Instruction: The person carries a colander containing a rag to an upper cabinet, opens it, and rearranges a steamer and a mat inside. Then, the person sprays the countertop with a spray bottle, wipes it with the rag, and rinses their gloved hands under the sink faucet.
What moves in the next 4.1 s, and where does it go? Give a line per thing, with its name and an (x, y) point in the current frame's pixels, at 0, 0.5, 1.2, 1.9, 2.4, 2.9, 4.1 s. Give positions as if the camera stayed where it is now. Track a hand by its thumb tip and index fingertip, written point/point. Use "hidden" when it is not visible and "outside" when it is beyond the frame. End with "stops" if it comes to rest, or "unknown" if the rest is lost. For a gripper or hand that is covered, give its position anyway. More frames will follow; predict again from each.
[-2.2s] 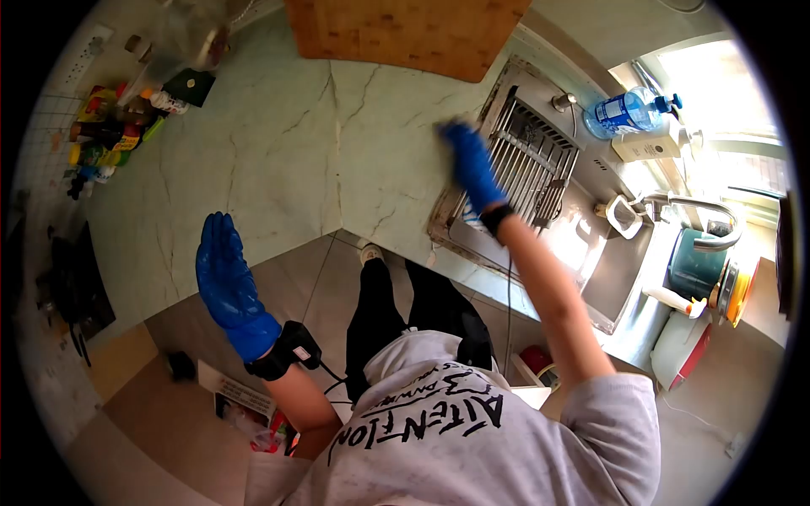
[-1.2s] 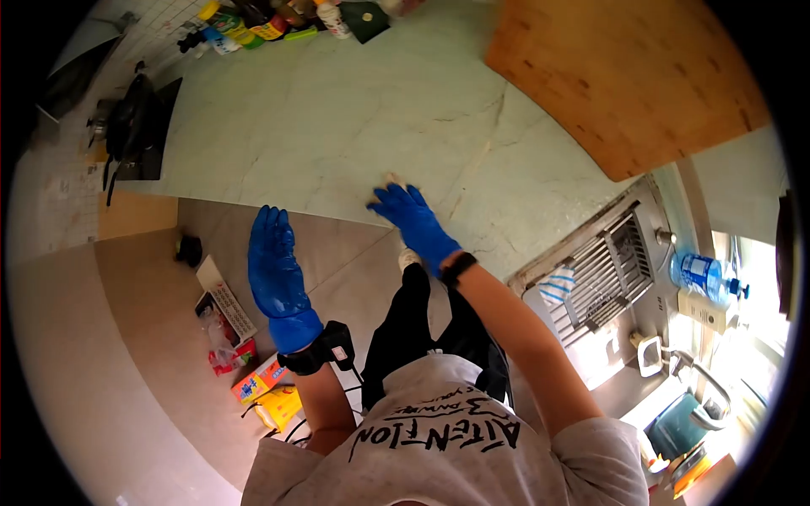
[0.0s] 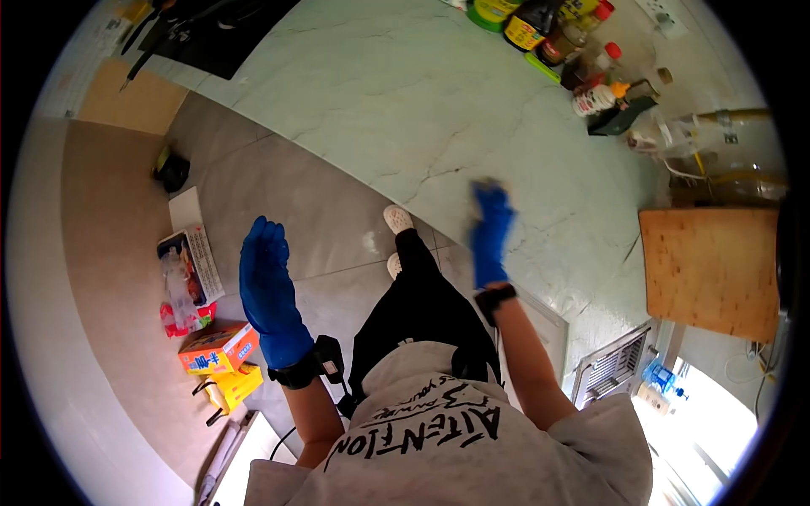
beige cleaning rag: (485, 192) (546, 158) (563, 142) (415, 40) (282, 26) (358, 6) (296, 50)
left hand: (246, 247)/(258, 219) (203, 185)/(215, 163) (204, 99)/(219, 86) (201, 45)/(218, 36) (159, 94)/(173, 82) (126, 136)/(138, 123) (126, 120)/(137, 105)
right hand: (485, 211)/(481, 183) (530, 147)/(532, 136) (556, 133)/(561, 122) (414, 47)/(413, 29) (289, 30)/(280, 26) outside (293, 53)/(290, 46)

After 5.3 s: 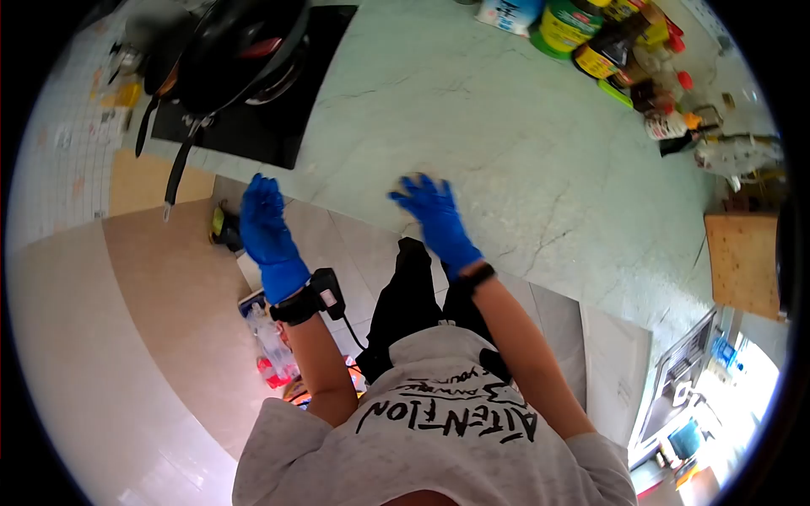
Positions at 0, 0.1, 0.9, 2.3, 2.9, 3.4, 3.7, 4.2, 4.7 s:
beige cleaning rag: (414, 187) (386, 185) (348, 130) (681, 298) (660, 185) (626, 382) (677, 258) (684, 172) (662, 241)
left hand: (248, 194)/(254, 176) (253, 199)/(261, 183) (260, 200)/(269, 187) (620, 238)/(617, 233) (676, 250)/(673, 246) (680, 240)/(677, 241) (685, 252)/(680, 253) (646, 251)/(643, 244) (672, 228)/(665, 209)
right hand: (437, 209)/(408, 188) (402, 203)/(374, 190) (357, 145)/(334, 129) (675, 305)/(690, 293) (654, 191)/(662, 175) (631, 372)/(647, 361) (674, 268)/(684, 252) (686, 172)/(689, 159) (661, 251)/(659, 235)

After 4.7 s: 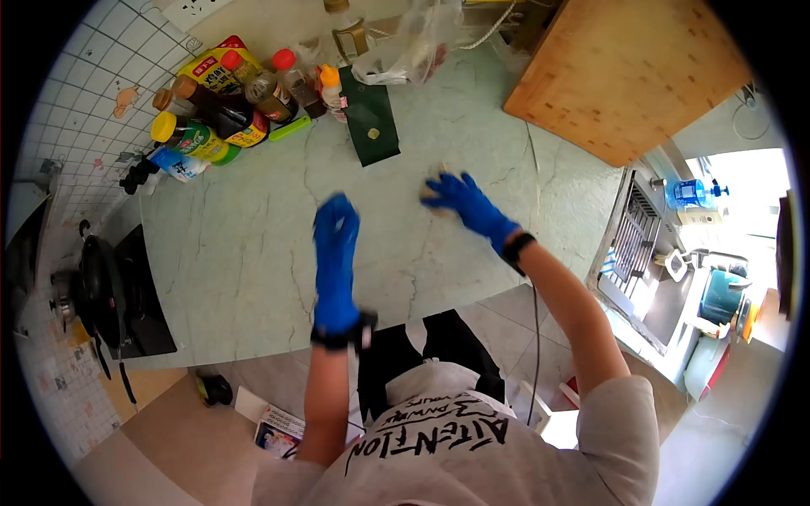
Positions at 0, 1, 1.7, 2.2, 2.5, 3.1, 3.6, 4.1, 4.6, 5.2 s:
beige cleaning rag: (439, 196) (404, 107) (548, 335) (354, 145) (358, 136) (549, 375) (531, 311) (541, 271) (509, 222) (519, 234)
dark green pouch: (370, 118) (254, 232) (263, 172) (231, 234) (236, 239) (378, 98) (378, 93) (390, 95) (402, 149) (473, 54)
left hand: (352, 216)/(345, 201) (263, 254)/(258, 247) (272, 196)/(267, 190) (246, 258)/(239, 249) (253, 261)/(244, 251) (379, 119)/(366, 116) (380, 98)/(364, 98) (385, 96)/(369, 94) (388, 160)/(387, 161) (460, 55)/(457, 56)
right hand: (450, 205)/(426, 196) (404, 106)/(400, 86) (557, 334)/(532, 326) (366, 138)/(341, 128) (366, 132)/(345, 124) (545, 368)/(545, 356) (540, 306)/(534, 295) (554, 271)/(545, 256) (529, 233)/(507, 210) (534, 252)/(519, 229)

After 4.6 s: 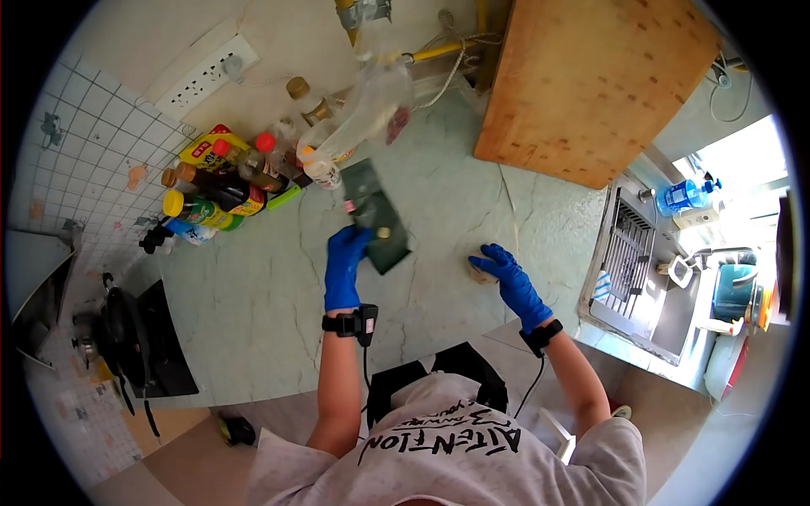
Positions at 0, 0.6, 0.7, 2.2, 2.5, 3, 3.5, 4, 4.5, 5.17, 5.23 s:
beige cleaning rag: (482, 268) (488, 285) (487, 285) (514, 328) (562, 285) (527, 290) (573, 390) (610, 352) (668, 346) (652, 311) (652, 311)
dark green pouch: (375, 215) (438, 107) (440, 97) (422, 77) (422, 77) (422, 77) (422, 77) (422, 77) (422, 77) hidden hidden
left hand: (364, 225)/(366, 225) (426, 110)/(425, 110) (428, 99)/(428, 101) (445, 132)/(445, 119) (451, 225)/(459, 219) (377, 242)/(407, 223) (513, 282)/(555, 270) (616, 319)/(624, 306) (683, 308)/(687, 306) (688, 289)/(693, 285) (690, 292)/(695, 288)
right hand: (503, 275)/(477, 257) (512, 291)/(494, 273) (513, 291)/(493, 273) (541, 341)/(516, 332) (583, 292)/(574, 274) (547, 316)/(531, 293) (587, 400)/(592, 388) (645, 386)/(641, 368) (688, 366)/(699, 356) (711, 278)/(710, 274) (710, 269)/(710, 266)

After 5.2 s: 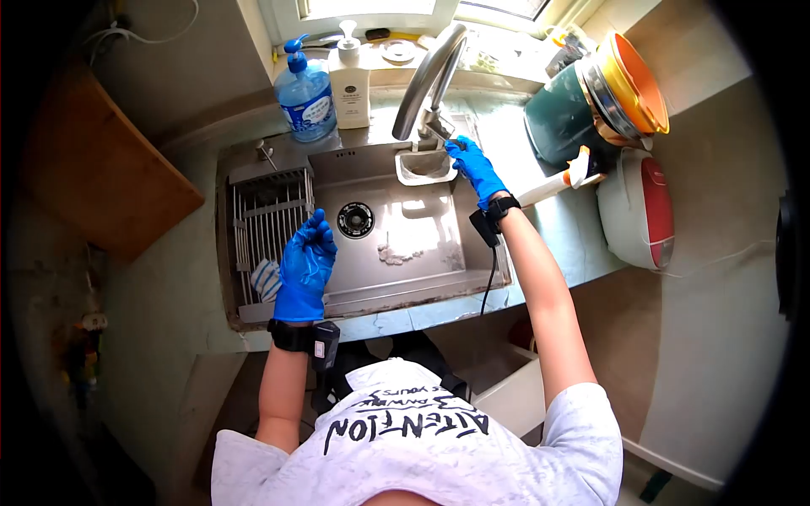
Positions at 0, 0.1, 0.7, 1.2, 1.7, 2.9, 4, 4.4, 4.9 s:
left hand: (308, 223)/(319, 209) (315, 223)/(327, 207) (383, 186)/(385, 177) (341, 214)/(341, 210) (360, 196)/(362, 195) (343, 186)/(333, 171) (370, 262)/(363, 257) (391, 255)/(394, 250) (410, 268)/(407, 244)
right hand: (445, 143)/(460, 136) (435, 133)/(456, 125) (444, 138)/(457, 126) (371, 187)/(367, 188) (382, 188)/(380, 195) (456, 166)/(456, 166) (418, 260)/(421, 257) (437, 245)/(430, 242) (430, 244)/(420, 238)

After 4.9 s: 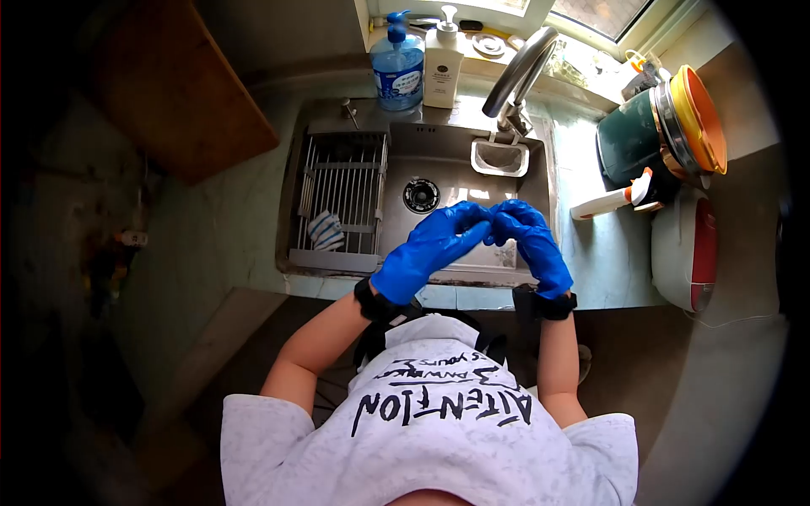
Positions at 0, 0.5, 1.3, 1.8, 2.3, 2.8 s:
left hand: (477, 234)/(478, 213) (425, 171)/(439, 179) (431, 190)/(422, 165) (433, 169)/(436, 167) (448, 181)/(449, 183) (458, 215)/(455, 200)
right hand: (498, 218)/(489, 211) (435, 220)/(435, 208) (409, 210)/(406, 189) (419, 198)/(421, 171) (441, 215)/(445, 196) (476, 230)/(481, 218)

